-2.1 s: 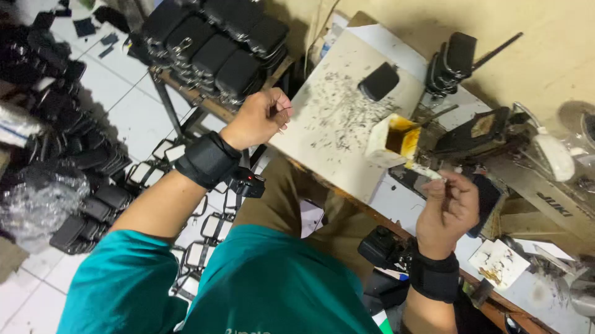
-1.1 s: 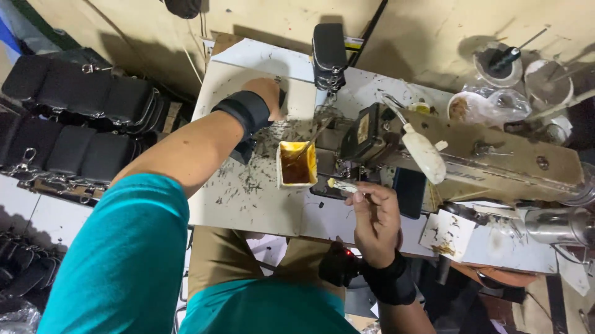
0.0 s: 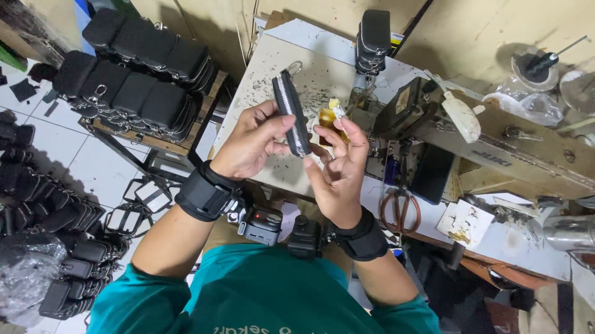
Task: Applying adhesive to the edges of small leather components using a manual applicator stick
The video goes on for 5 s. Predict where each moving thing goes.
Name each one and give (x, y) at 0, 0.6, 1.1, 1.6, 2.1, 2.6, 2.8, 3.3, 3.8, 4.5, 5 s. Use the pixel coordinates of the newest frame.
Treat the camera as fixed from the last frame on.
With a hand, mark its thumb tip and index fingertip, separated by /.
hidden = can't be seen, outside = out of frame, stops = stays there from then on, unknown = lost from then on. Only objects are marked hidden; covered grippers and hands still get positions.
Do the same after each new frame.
black zippered key pouch with white lining: (291, 113) (289, 121) (287, 121) (284, 121) (296, 137) (302, 144) (303, 150) (307, 132) (312, 140) (309, 163) (303, 174)
white glue applicator stick: (337, 111) (336, 121) (333, 124) (330, 125) (337, 128) (339, 132) (346, 126) (372, 113) (371, 113) (356, 121) (350, 124)
left hand: (292, 120)/(297, 112) (294, 132)/(295, 115) (288, 126)/(296, 116) (285, 124)/(293, 117) (307, 150)/(305, 131) (313, 173)/(305, 139) (296, 177)/(303, 146) (297, 171)/(290, 173) (287, 180)/(293, 188) (261, 134)/(266, 142) (285, 138)/(290, 139)
right hand: (306, 160)/(346, 122) (305, 167)/(343, 127) (304, 166)/(339, 130) (305, 165)/(333, 134) (307, 167)/(337, 140) (316, 165)/(344, 141) (324, 158)/(353, 137) (350, 140)/(379, 124) (353, 140)/(376, 123) (349, 147)/(362, 130) (341, 147)/(356, 131)

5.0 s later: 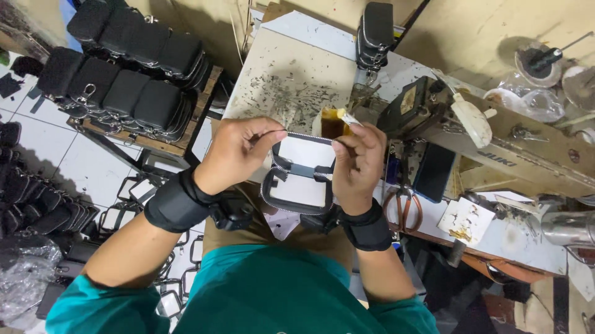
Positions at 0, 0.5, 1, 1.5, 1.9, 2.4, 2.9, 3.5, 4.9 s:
black zippered key pouch with white lining: (301, 172) (299, 177) (302, 162) (299, 148) (302, 152) (272, 139) (267, 153) (265, 155) (262, 156)
white glue applicator stick: (349, 119) (346, 121) (355, 100) (362, 101) (329, 110) (315, 141) (370, 134) (347, 135) (284, 173)
left hand: (281, 135)/(287, 136) (277, 133)/(275, 143) (279, 140)/(255, 105) (270, 161)/(282, 140) (288, 146)/(300, 129) (258, 133)/(258, 130) (255, 153)/(250, 149) (250, 156)/(249, 153) (247, 155)/(250, 153)
right hand: (340, 143)/(355, 126) (342, 138)/(353, 121) (337, 131)/(361, 110) (345, 122)/(366, 103) (313, 139)/(341, 115) (303, 175)/(322, 141) (377, 136)/(381, 125) (348, 128)/(348, 124) (288, 172)/(296, 176)

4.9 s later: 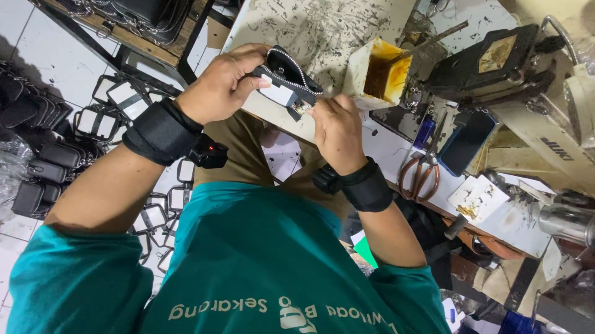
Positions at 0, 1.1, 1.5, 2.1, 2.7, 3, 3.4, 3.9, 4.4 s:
black zippered key pouch with white lining: (285, 82) (289, 81) (287, 84) (269, 68) (267, 67) (293, 68) (306, 68) (309, 66) (319, 81)
white glue applicator stick: (305, 109) (299, 115) (299, 118) (406, 71) (388, 67) (404, 84) (315, 104) (319, 107) (308, 119)
left hand: (268, 77)/(271, 75) (270, 80)/(277, 72) (272, 81)/(278, 76) (241, 40)/(250, 56) (235, 37)/(245, 54) (267, 36)/(276, 63) (281, 23)/(303, 50) (296, 29)/(308, 68) (302, 39)/(312, 76)
right hand: (310, 108)/(319, 115) (310, 113)/(297, 107) (312, 121)/(300, 116) (415, 71)/(413, 60) (398, 62)/(396, 55) (419, 82)/(420, 62) (333, 107)/(318, 105) (343, 111)/(327, 109) (321, 121)/(304, 120)

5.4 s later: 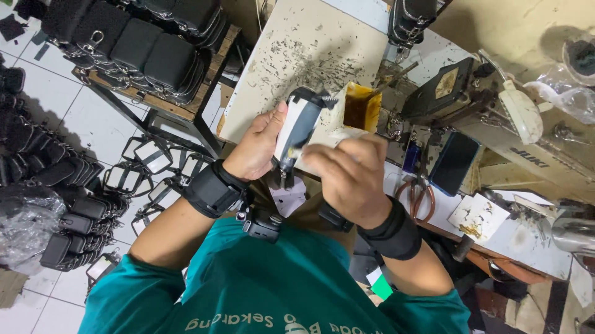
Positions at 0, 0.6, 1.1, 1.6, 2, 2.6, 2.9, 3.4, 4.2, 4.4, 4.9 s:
black zippered key pouch with white lining: (298, 128) (275, 123) (278, 121) (297, 130) (296, 129) (298, 134) (290, 130) (290, 129) (294, 131) (297, 136) (304, 149)
white glue applicator stick: (297, 153) (369, 103) (366, 109) (337, 122) (322, 125) (316, 128) (355, 103) (317, 129) (319, 136) (315, 136) (365, 101)
left hand: (289, 98)/(295, 134) (259, 91)/(280, 115) (263, 92)/(284, 113) (287, 94)/(300, 120) (287, 91)/(301, 122) (291, 101)/(300, 131) (282, 94)/(291, 124) (283, 97)/(291, 128) (288, 100)/(291, 133) (297, 102)/(300, 135) (298, 117)/(312, 142)
right hand: (313, 154)/(300, 155) (372, 102)/(370, 98) (373, 103)/(369, 97) (346, 125)/(338, 115) (344, 131)/(330, 122) (335, 134)/(325, 130) (364, 105)/(355, 97) (332, 136)/(322, 129) (334, 136)/(320, 137) (334, 138)/(316, 137) (386, 108)/(381, 100)

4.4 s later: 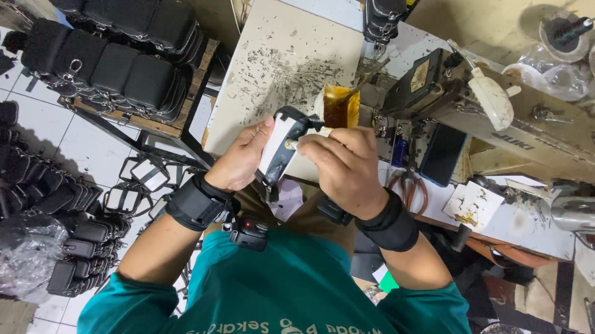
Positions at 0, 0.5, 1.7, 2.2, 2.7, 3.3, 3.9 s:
black zippered key pouch with white lining: (282, 146) (290, 158) (243, 136) (254, 137) (259, 146) stops
white glue applicator stick: (295, 145) (342, 106) (342, 110) (352, 123) hidden hidden hidden
left hand: (278, 112)/(284, 144) (281, 127)/(299, 150) (240, 148)/(239, 128) (242, 150)/(243, 125) (249, 160)/(244, 126) (252, 158)/(244, 141) (252, 154)/(243, 142)
right hand: (313, 145)/(296, 145) (362, 111)/(357, 103) (344, 108)/(342, 105) (353, 121)/(347, 113) (294, 154)/(296, 159) (285, 161)/(290, 164) (287, 160)/(299, 172)

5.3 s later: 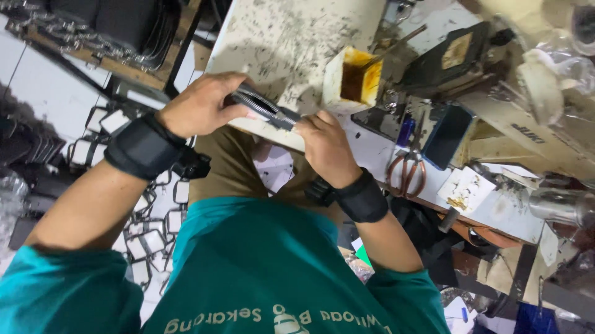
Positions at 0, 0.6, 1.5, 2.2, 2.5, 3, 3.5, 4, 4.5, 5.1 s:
black zippered key pouch with white lining: (263, 108) (259, 75) (264, 67) (291, 84) (303, 93) (313, 98) (311, 105) (267, 92) (254, 85) (288, 75)
white glue applicator stick: (296, 128) (373, 73) (407, 78) (361, 83) (359, 76) (357, 76) (331, 85) (382, 73) (357, 76) (465, 73)
left hand: (250, 113)/(249, 86) (244, 72)/(254, 39) (256, 53)/(266, 45) (257, 64)/(276, 46) (277, 79)/(292, 61) (287, 88)/(301, 73) (295, 95)/(308, 81) (235, 77)/(244, 81) (219, 69)/(222, 75) (258, 61)/(268, 61)
right hand: (303, 130)/(298, 130) (380, 65)/(374, 62) (425, 75)/(424, 65) (376, 88)/(379, 70) (372, 83)/(377, 67) (365, 81)/(371, 64) (338, 86)/(335, 76) (394, 76)/(392, 67) (360, 69)/(361, 66) (487, 66)/(490, 54)

